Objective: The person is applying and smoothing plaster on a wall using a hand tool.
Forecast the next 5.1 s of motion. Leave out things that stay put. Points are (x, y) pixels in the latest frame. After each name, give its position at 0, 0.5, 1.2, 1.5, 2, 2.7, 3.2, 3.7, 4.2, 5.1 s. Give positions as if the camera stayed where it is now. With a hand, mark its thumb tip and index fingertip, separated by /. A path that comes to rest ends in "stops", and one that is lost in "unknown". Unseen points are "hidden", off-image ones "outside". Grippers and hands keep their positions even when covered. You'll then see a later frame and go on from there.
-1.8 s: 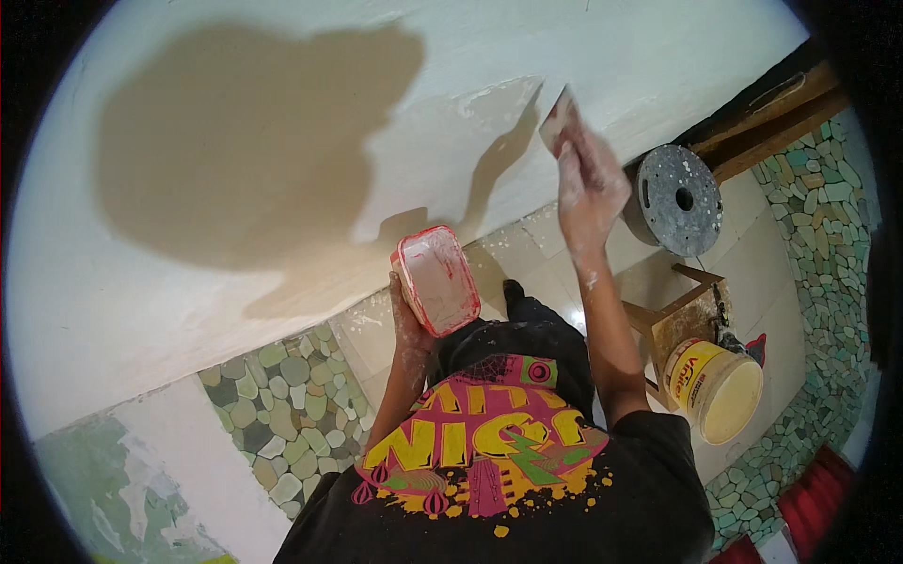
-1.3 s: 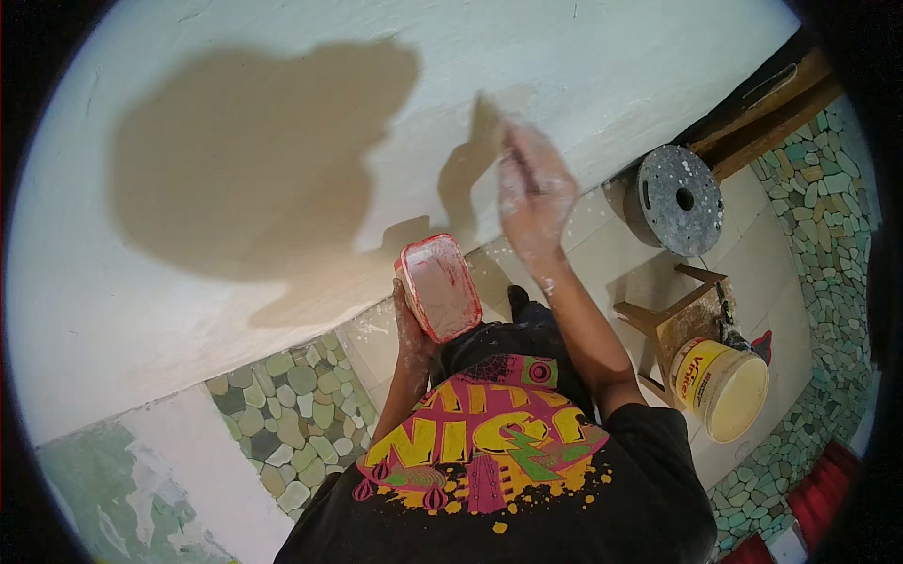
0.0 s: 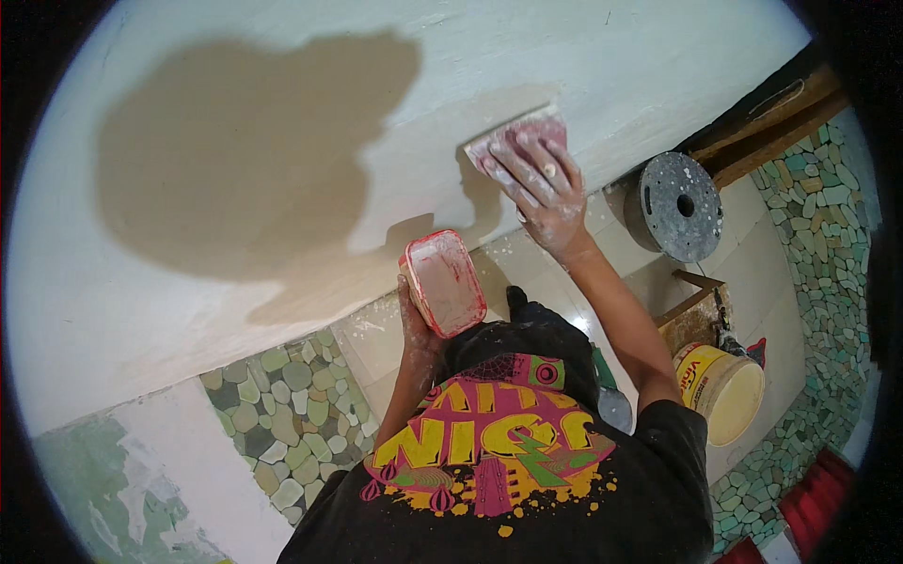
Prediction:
red plastic plaster scraper: (516, 138) (527, 139) (533, 104) (456, 164) (546, 148) (534, 122) (578, 141) (537, 131) (512, 143) (505, 143)
right hand: (512, 191)/(491, 158) (523, 192)/(502, 158) (535, 166)/(519, 114) (479, 211)/(448, 166) (547, 195)/(528, 159) (526, 171)/(513, 135) (568, 165)/(568, 129) (544, 170)/(535, 128) (512, 182)/(493, 154) (505, 186)/(493, 144)

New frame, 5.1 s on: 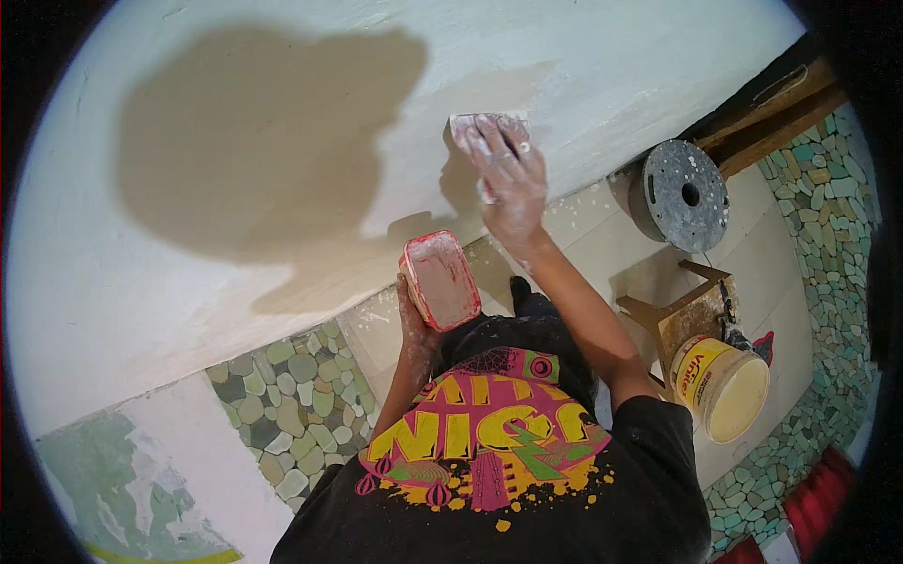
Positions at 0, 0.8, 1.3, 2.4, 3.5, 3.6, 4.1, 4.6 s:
red plastic plaster tub: (440, 281) (446, 278) (442, 279) (435, 266) (447, 237) (446, 238) (442, 263) (434, 270)
red plastic plaster scraper: (487, 134) (498, 160) (529, 163) (535, 123) (472, 234) (472, 233) (519, 231) (625, 110)
left hand: (399, 275)/(429, 258) (404, 270)/(435, 253) (399, 270)/(431, 254) (394, 266)/(419, 247) (406, 248)/(427, 218) (403, 247)/(426, 218) (399, 263)/(425, 237) (394, 272)/(415, 248)
right hand: (490, 177)/(473, 135) (502, 199)/(481, 166) (534, 194)/(515, 165) (527, 156)/(517, 122) (483, 250)/(478, 222) (480, 251)/(475, 220) (537, 233)/(528, 217) (598, 134)/(619, 109)

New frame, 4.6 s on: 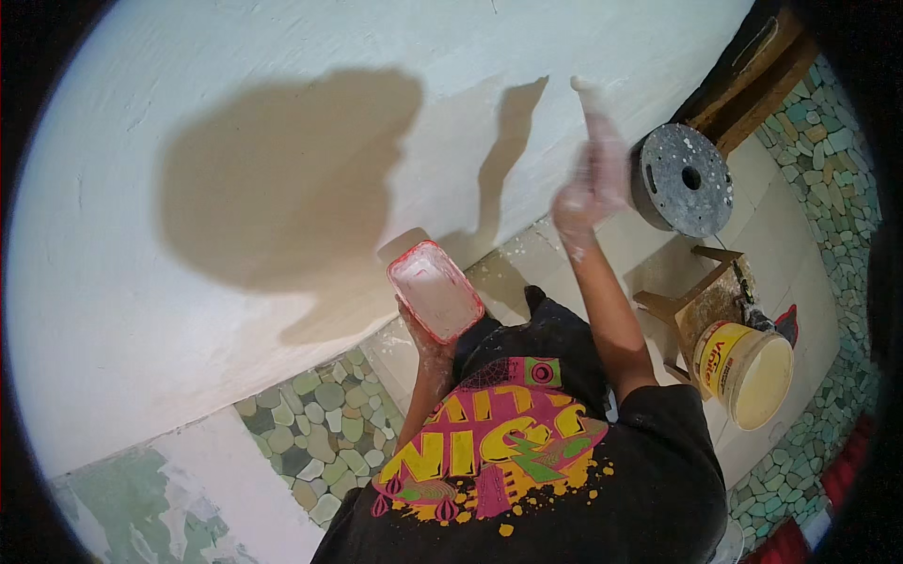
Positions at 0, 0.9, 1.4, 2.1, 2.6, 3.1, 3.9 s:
red plastic plaster tub: (436, 292) (442, 297) (438, 301) (447, 296) (446, 296) (448, 315) (444, 348)
red plastic plaster scraper: (590, 107) (491, 146) (520, 98) (465, 124) (474, 129) (512, 132) (521, 171)
left hand: (398, 298)/(416, 273) (400, 298)/(425, 272) (394, 301)/(429, 274) (405, 296)/(430, 273) (405, 296)/(428, 276) (408, 311)/(433, 291) (410, 338)/(435, 323)
right hand: (567, 137)/(584, 107) (504, 152)/(499, 130) (528, 135)/(514, 109) (484, 156)/(468, 118) (494, 159)/(478, 119) (513, 162)/(514, 128) (527, 192)/(518, 172)

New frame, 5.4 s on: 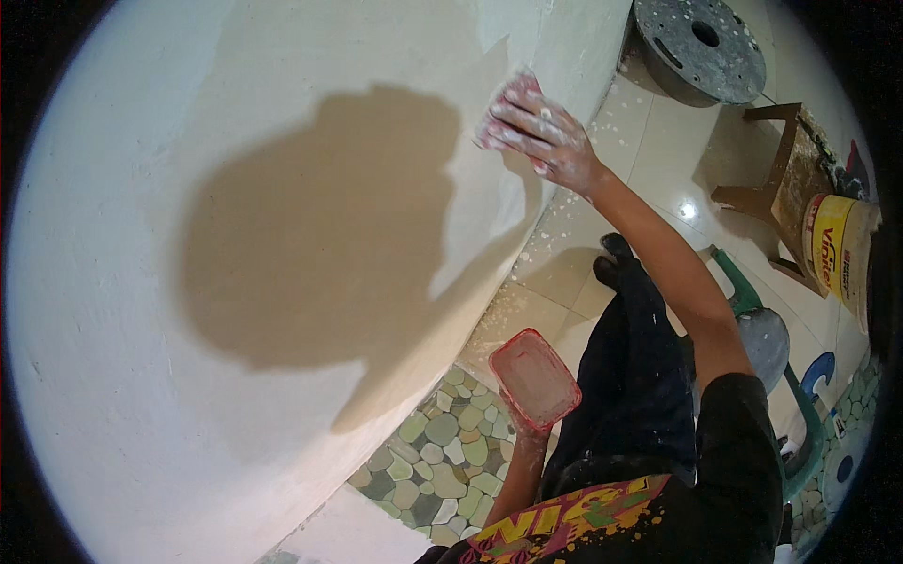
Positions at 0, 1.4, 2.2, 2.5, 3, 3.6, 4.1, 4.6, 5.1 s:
red plastic plaster tub: (535, 379) (540, 376) (542, 389) (543, 387) (544, 388) (551, 388) stops
red plastic plaster scraper: (508, 113) (486, 163) (528, 68) (462, 166) (526, 165) (475, 175) (534, 160) (523, 118) (495, 142)
left hand: (502, 385)/(517, 359) (503, 378)/(527, 353) (510, 387)/(531, 365) (510, 382)/(535, 362) (510, 386)/(535, 364) (515, 385)/(542, 363) (515, 394)/(537, 372) (516, 393)/(538, 370) (517, 387)/(542, 363)
right hand: (525, 144)/(495, 128) (508, 183)/(482, 151) (541, 108)/(530, 75) (514, 184)/(478, 160) (537, 188)/(517, 170) (503, 193)/(487, 170) (552, 178)/(529, 166) (534, 150)/(523, 123) (504, 177)/(485, 160)

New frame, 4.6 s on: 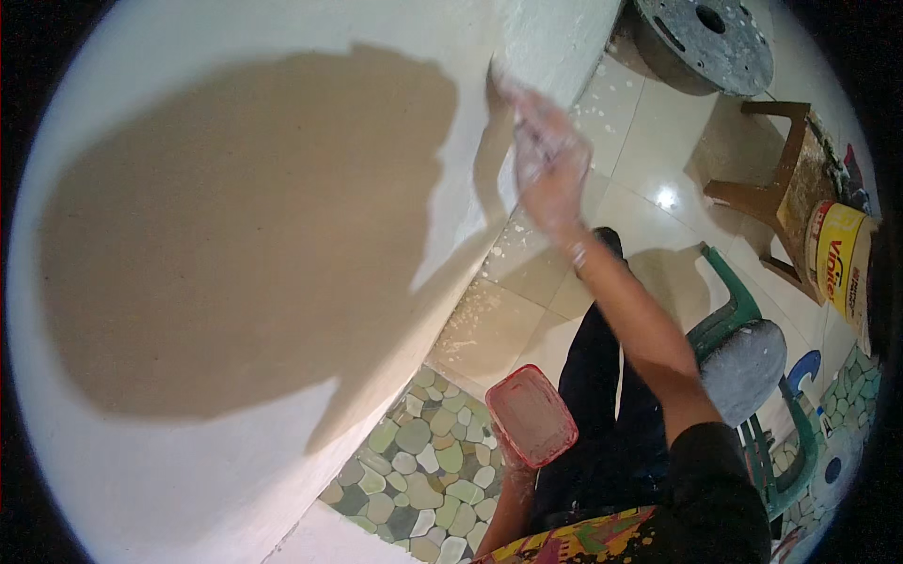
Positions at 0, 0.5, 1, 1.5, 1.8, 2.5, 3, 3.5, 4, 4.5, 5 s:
red plastic plaster tub: (532, 415) (536, 414) (542, 411) (540, 400) (531, 405) (493, 421) (499, 421) (503, 418) stops
red plastic plaster scraper: (509, 87) (469, 120) (543, 132) (480, 210) (544, 151) (486, 210) (480, 163) (547, 136) (455, 192) (466, 210) (473, 212)
left hand: (493, 420)/(517, 390) (493, 415)/(522, 384) (501, 410)/(531, 382) (493, 399)/(524, 373) (488, 405)/(516, 375) (456, 415)/(479, 393) (463, 412)/(495, 390) (467, 411)/(497, 389) unknown
right hand: (522, 131)/(509, 94) (479, 167)/(453, 144) (546, 157)/(540, 126) (501, 220)/(478, 192) (555, 157)/(543, 128) (501, 233)/(480, 218) (477, 194)/(464, 170) (551, 158)/(554, 134) (483, 216)/(466, 188) (487, 236)/(464, 211) (489, 233)/(476, 205)

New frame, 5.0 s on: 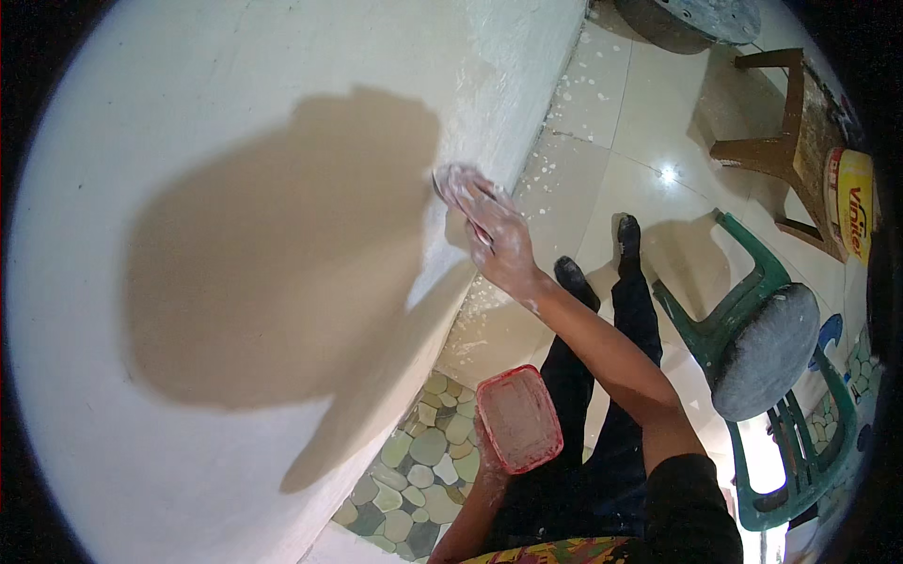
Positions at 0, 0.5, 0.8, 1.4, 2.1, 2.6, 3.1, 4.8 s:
red plastic plaster tub: (519, 419) (506, 402) (502, 387) (499, 396) (531, 260) (527, 260) (517, 267) (509, 332)
red plastic plaster scraper: (454, 185) (463, 140) (530, 164) (473, 168) (557, 279) (552, 259) (584, 272) (521, 94)
left hand: (477, 409)/(514, 383) (458, 400)/(493, 371) (457, 388)/(480, 360) (461, 393)/(482, 365) (474, 260)/(515, 228) (484, 256)/(512, 231) (464, 272)/(496, 245) (471, 335)/(491, 308)
right hand: (477, 209)/(456, 175) (478, 170)/(468, 128) (547, 190)/(536, 152) (481, 201)/(462, 176) (578, 306)/(573, 279) (555, 265)/(545, 243) (590, 275)/(577, 248) (525, 139)/(518, 105)

